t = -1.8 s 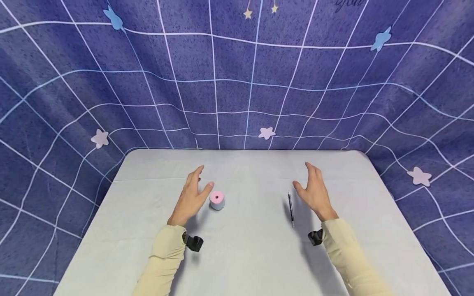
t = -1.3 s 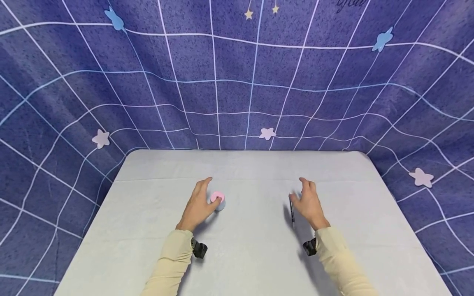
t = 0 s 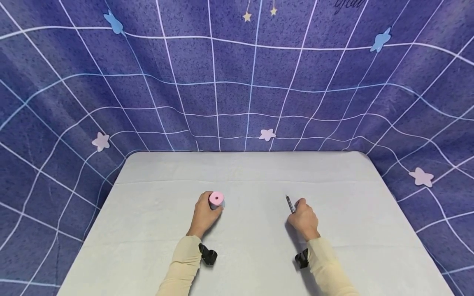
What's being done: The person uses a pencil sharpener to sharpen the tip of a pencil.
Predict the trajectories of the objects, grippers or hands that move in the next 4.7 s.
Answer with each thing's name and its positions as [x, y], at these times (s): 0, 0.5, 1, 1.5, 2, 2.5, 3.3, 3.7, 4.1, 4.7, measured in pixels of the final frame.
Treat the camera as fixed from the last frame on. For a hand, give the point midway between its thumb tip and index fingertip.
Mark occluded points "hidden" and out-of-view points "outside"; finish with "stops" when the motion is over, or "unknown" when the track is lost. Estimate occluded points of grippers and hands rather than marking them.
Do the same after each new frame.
blue and pink pencil sharpener: [216, 201] [215, 192] [221, 185] [233, 187] [238, 190] [238, 191] [237, 192] [233, 194] [236, 198] [234, 195]
black pencil: [292, 208] [293, 191] [276, 186] [261, 188] [255, 190] [256, 191] [257, 192] stops
left hand: [213, 200] [211, 192] [215, 185] [226, 187] [232, 189] [234, 190] [236, 192] stops
right hand: [292, 212] [291, 196] [277, 188] [261, 190] [256, 190] [254, 190] [254, 191] [253, 190] [252, 199] [251, 195]

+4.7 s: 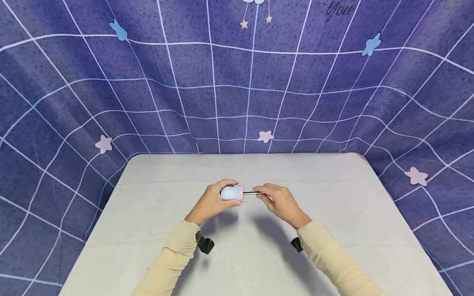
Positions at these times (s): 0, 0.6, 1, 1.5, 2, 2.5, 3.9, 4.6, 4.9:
blue and pink pencil sharpener: [233, 193] [234, 197] [239, 201] [237, 193] [237, 195] [239, 198] stops
black pencil: [252, 192] [252, 198] [256, 200] [255, 193] [254, 198] [259, 198] [255, 199] stops
left hand: [234, 194] [237, 198] [241, 201] [234, 188] [238, 194] [239, 197] [235, 195] [241, 196] [242, 199]
right hand: [250, 194] [249, 199] [252, 201] [252, 193] [250, 201] [252, 202] [249, 201] [249, 203] [249, 204]

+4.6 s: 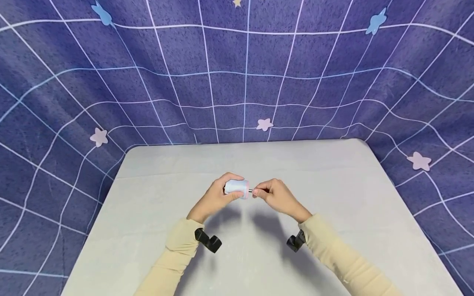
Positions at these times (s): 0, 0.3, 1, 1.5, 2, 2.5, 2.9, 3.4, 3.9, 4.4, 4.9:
blue and pink pencil sharpener: [237, 188] [237, 192] [232, 189] [235, 190] [231, 188] [235, 189] [237, 193] [235, 189] [241, 199] [244, 201] [239, 192]
left hand: [239, 188] [240, 191] [231, 183] [238, 189] [232, 181] [238, 186] [242, 191] [237, 181] [245, 198] [240, 197] [239, 190]

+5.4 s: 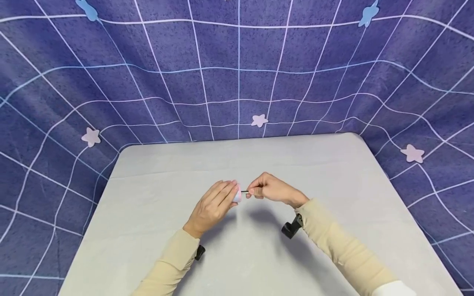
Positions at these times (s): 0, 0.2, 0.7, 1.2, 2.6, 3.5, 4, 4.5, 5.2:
blue and pink pencil sharpener: [236, 196] [236, 193] [230, 184] [232, 188] [231, 194] stops
black pencil: [247, 192] [247, 189] [244, 181] [244, 185] [247, 190] [245, 190] [244, 192] [248, 193] [245, 191]
left hand: [232, 193] [232, 191] [228, 182] [230, 186] [232, 190] [231, 191] [231, 191] [234, 195] [233, 191]
right hand: [242, 194] [242, 191] [242, 181] [238, 186] [245, 187] [241, 189] [240, 193] stops

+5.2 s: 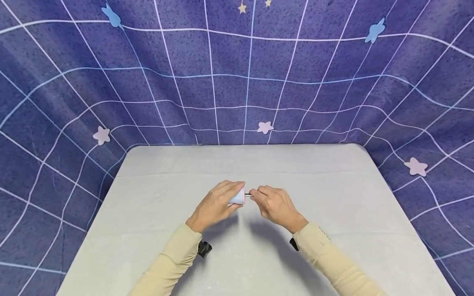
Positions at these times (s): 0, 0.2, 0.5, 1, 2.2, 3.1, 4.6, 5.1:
blue and pink pencil sharpener: [237, 197] [238, 201] [239, 200] [225, 194] [226, 198] [234, 196] [237, 199] [230, 194]
black pencil: [250, 194] [248, 197] [248, 197] [241, 191] [242, 195] [244, 193] [249, 197] [245, 192]
left hand: [239, 193] [236, 190] [236, 191] [228, 192] [229, 197] [232, 187] stops

